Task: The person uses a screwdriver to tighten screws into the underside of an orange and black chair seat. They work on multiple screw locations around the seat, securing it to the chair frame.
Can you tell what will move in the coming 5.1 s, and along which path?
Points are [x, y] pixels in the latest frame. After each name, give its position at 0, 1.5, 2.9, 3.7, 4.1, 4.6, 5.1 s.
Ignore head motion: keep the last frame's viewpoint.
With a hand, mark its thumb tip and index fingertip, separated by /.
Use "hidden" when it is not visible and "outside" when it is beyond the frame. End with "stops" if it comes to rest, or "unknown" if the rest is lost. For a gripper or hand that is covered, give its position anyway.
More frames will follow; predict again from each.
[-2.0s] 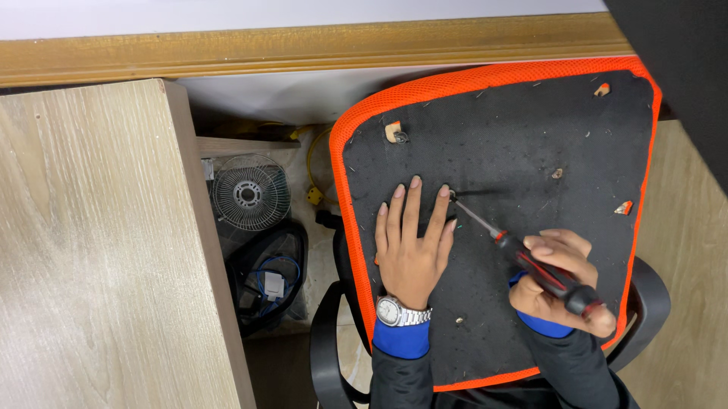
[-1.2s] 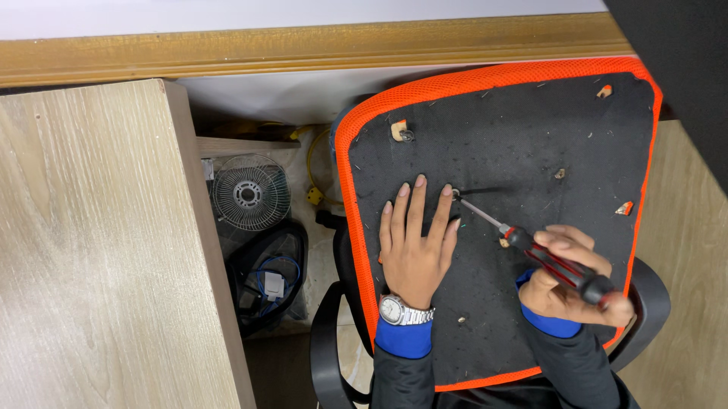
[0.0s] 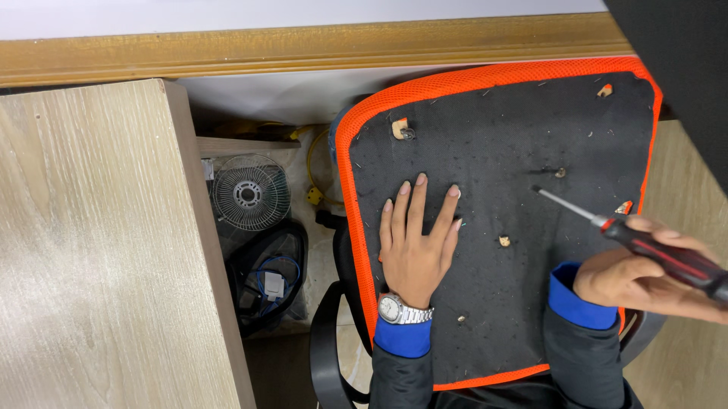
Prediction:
red and black screwdriver: [637, 241] [606, 198] [669, 251] [683, 240] [676, 244] [657, 246] [652, 226]
orange and black chair seat: [500, 218] [487, 223] [484, 223] [482, 223] [467, 227] [444, 233] [446, 233]
left hand: [458, 219]/[453, 188] [449, 220]/[418, 188] [446, 270]/[430, 233] [445, 271]/[430, 234] [433, 276]/[416, 241] [439, 278]/[421, 244] [476, 243]/[462, 207]
right hand: [661, 247]/outside [622, 208]/[722, 214] [713, 271]/[703, 255] [722, 269]/[706, 246] [720, 269]/[710, 248] [682, 265]/outside outside/[702, 258]

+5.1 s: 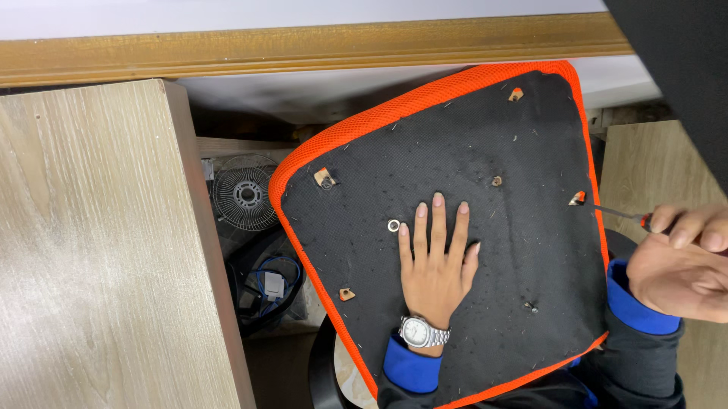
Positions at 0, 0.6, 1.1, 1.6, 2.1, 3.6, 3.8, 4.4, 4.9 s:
left hand: [477, 242]/[462, 206] [473, 245]/[459, 211] [473, 245]/[458, 212] [462, 249]/[446, 217] stops
right hand: outside/[703, 256] outside/[706, 251] outside/[713, 255] outside/[709, 254] outside/[705, 254] outside/[717, 244] outside/[710, 253] outside/[705, 261] outside/[704, 261]

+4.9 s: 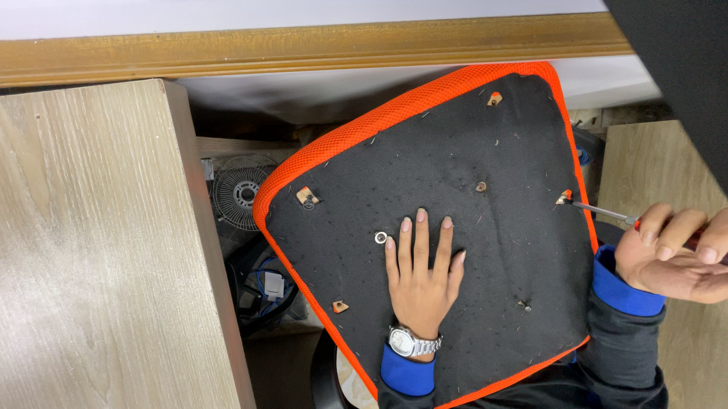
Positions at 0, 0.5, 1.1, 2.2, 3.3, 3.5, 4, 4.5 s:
red and black screwdriver: [646, 227] [646, 225] [662, 232] [616, 339] [617, 360] [617, 360] [613, 363] [622, 353]
orange and black chair seat: [433, 235] [433, 235] [438, 233] [477, 223] stops
left hand: [462, 251]/[446, 221] [461, 250]/[446, 220] [464, 248]/[451, 218] [497, 279]/[503, 253] [544, 307]/[540, 307] [545, 308]/[544, 304] [542, 304]/[546, 301] [544, 309]/[541, 303]
right hand: outside/[705, 263] outside/[706, 259] outside/[714, 266] outside/[670, 373] outside outside/[677, 405] [627, 384]/[671, 408] [667, 398]/[683, 382]

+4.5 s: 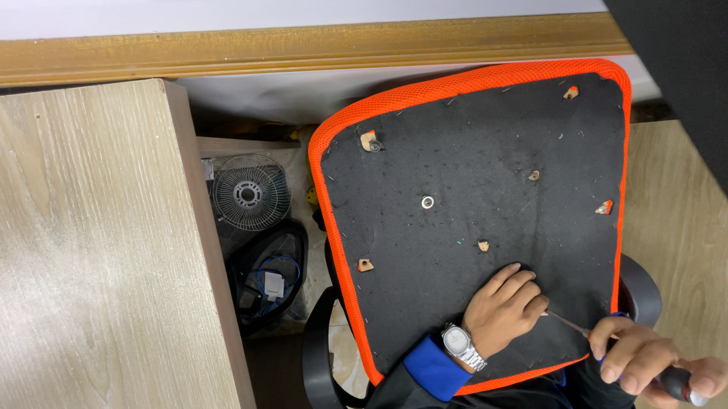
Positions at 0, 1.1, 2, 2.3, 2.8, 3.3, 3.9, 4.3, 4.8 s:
red and black screwdriver: [620, 352] [517, 306] [466, 301] [455, 310] [436, 319] [441, 319] [454, 305] [462, 303] [445, 301]
orange and black chair seat: [473, 224] [478, 224] [485, 222] [486, 222] [485, 221] [491, 220] [507, 216] stops
small dark screw: hidden hidden [379, 254] [380, 254] [378, 254] [382, 251] [395, 237] [397, 235] [399, 231]
left hand: [543, 308]/[539, 302] [367, 266]/[366, 253] [372, 261]/[370, 249] [375, 257]/[363, 245] [368, 255]/[365, 243] [372, 252]/[371, 240] [386, 238]/[385, 226] [388, 236]/[387, 225] [388, 232]/[388, 222]
right hand: [665, 397]/[680, 381] [515, 312]/[593, 301] [516, 314]/[455, 280] [512, 346]/[455, 298] [480, 363]/[426, 305] [473, 364]/[438, 307] [432, 317]/[478, 330] [433, 310]/[480, 311] [438, 323]/[466, 311]

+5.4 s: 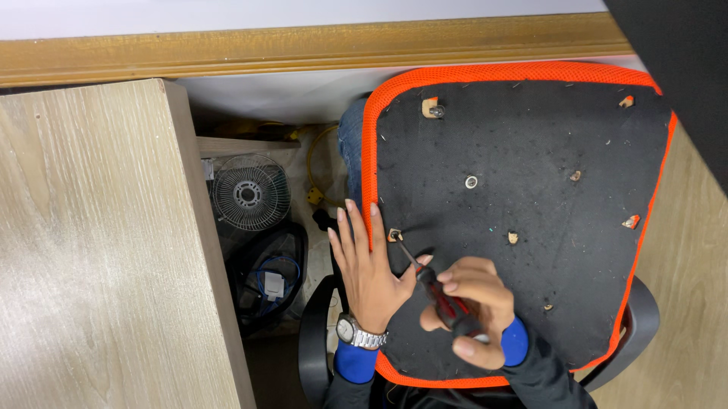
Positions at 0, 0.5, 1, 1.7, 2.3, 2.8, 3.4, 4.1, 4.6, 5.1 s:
red and black screwdriver: [444, 300] [453, 286] [468, 274] [467, 289] [467, 288] [477, 270] [463, 298] [450, 304] [466, 292] [464, 284]
left hand: [426, 253]/[368, 205] [424, 257]/[371, 209] [427, 257]/[373, 207] [428, 254]/[381, 202] [428, 253]/[383, 202] [433, 253]/[406, 207] [426, 256]/[406, 207] [433, 254]/[404, 206] [424, 250]/[389, 205] [444, 349]/[421, 289]
right hand: [439, 331]/[436, 273] [455, 312]/[470, 282] [467, 288]/[512, 300] [523, 324]/[488, 276] [450, 316]/[488, 310] [498, 301]/[536, 300] [468, 323]/[469, 282] [456, 339]/[452, 294] [439, 312]/[492, 314] [524, 354]/[510, 330]

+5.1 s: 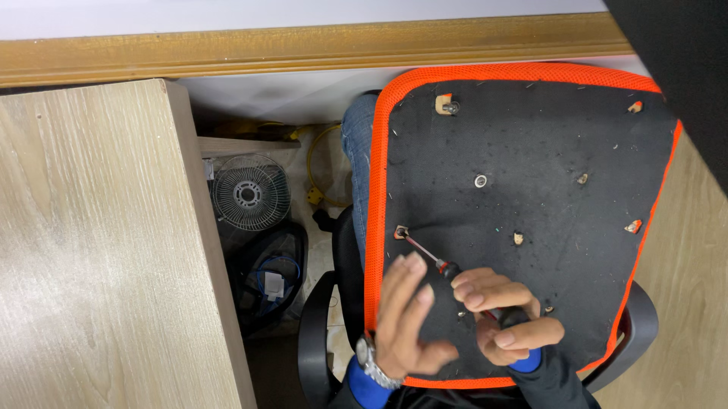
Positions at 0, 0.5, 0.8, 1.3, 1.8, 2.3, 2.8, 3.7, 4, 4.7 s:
red and black screwdriver: [466, 284] [421, 310] [443, 305] [447, 302] [417, 323] [439, 303] [449, 309] [426, 303] [445, 306] [433, 308]
left hand: [447, 349]/[424, 289] [436, 395]/[402, 295] [451, 368]/[425, 270] [480, 352]/[472, 313] [425, 374]/[401, 282] [491, 357]/[475, 294] [492, 373]/[483, 312] [447, 368]/[444, 289] [468, 372]/[466, 305] outside/[375, 278]
right hand: [526, 354]/[513, 330] [457, 358]/[432, 333] [436, 347]/[459, 319] [522, 327]/[531, 280] [454, 377]/[431, 325] [478, 347]/[481, 318] [579, 387]/[521, 321] [434, 339]/[441, 303] [530, 366]/[493, 268] [423, 343]/[446, 325]

